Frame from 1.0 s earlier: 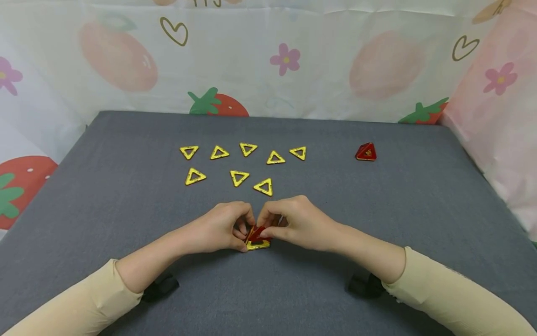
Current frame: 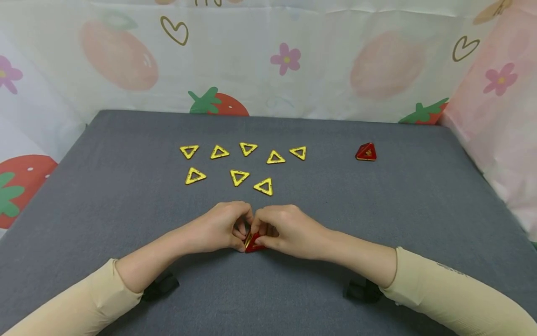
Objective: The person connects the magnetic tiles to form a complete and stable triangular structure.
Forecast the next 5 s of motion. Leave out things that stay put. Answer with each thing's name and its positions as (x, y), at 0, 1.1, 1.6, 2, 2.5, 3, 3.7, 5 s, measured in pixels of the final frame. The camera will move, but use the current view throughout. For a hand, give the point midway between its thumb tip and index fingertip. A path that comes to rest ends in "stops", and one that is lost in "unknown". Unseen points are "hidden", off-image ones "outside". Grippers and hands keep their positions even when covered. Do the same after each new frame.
right hand: (253, 235) (256, 234) (259, 237) (259, 237) (260, 237) (260, 237) stops

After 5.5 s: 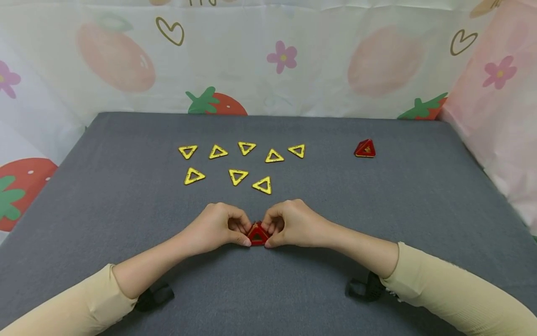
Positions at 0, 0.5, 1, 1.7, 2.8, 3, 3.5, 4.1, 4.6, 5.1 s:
red magnetic tile pyramid: (258, 233) (259, 224) (264, 210) (290, 185) (357, 164) (366, 163) (377, 166) (375, 171) stops
red triangular magnetic tile: (258, 236) (259, 226) (264, 212) (292, 187) (358, 165) (369, 165) (379, 167) (377, 172) stops
left hand: (249, 235) (250, 225) (257, 211) (282, 186) (339, 166) (349, 168) (360, 175) (362, 177) (362, 176) (356, 165)
right hand: (262, 236) (261, 226) (266, 210) (291, 188) (351, 164) (360, 164) (369, 167) (367, 170) (367, 169) (367, 158)

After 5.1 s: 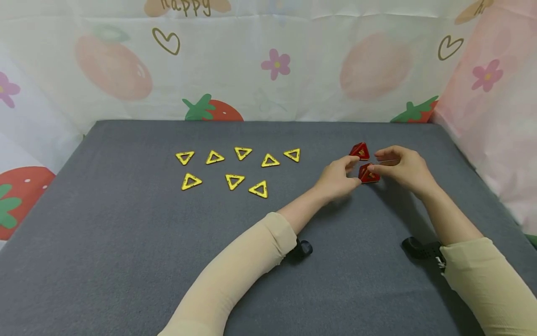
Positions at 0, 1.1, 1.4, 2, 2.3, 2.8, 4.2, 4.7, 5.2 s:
yellow triangular magnetic tile: (234, 180) (234, 180) (234, 180) (234, 180) (234, 180) (234, 180) (233, 187) (250, 214) (273, 230)
left hand: (350, 168) (280, 148) (254, 157) (235, 173) (233, 176) (232, 177) (232, 177) (250, 201) (270, 216)
right hand: (361, 160) (315, 160) (299, 164) (271, 172) (263, 178) (259, 186) stops

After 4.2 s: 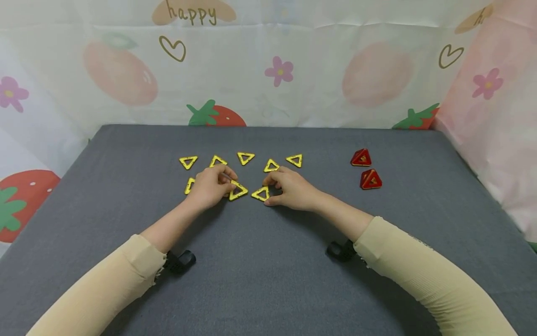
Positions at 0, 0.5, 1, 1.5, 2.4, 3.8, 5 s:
yellow triangular magnetic tile: (237, 191) (254, 218) (277, 234) (279, 237) stops
yellow triangular magnetic tile: (262, 194) (262, 194) (262, 194) (262, 194) (262, 194) (271, 192) (295, 221)
left hand: (235, 182) (253, 206) (273, 221) (275, 224) (274, 229) stops
right hand: (261, 193) (261, 193) (262, 191) (262, 191) (261, 192) (268, 186) (291, 213)

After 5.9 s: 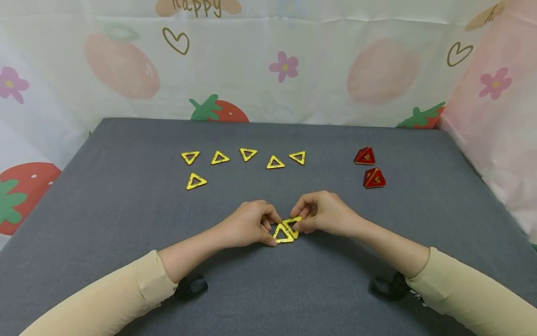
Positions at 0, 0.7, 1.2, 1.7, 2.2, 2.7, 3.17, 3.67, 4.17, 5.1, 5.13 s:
left hand: (275, 231) (275, 230) (274, 230) (273, 230) (273, 230) (262, 212) (228, 177) (200, 170) (198, 178) stops
right hand: (288, 220) (283, 226) (280, 229) stops

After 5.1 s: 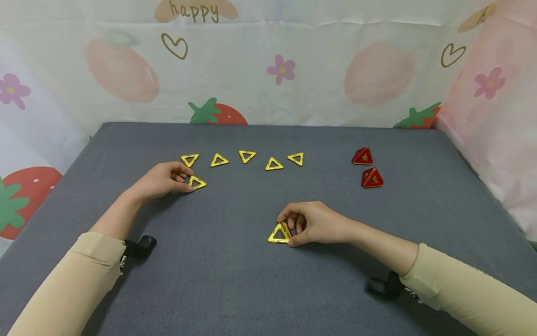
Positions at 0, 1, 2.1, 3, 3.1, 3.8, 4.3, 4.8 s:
yellow triangular magnetic tile: (196, 184) (198, 183) (251, 199) (267, 225) (267, 225) (273, 228) stops
left hand: (197, 182) (199, 176) (248, 194) (263, 218) (264, 219) (270, 223) (273, 226) (274, 226)

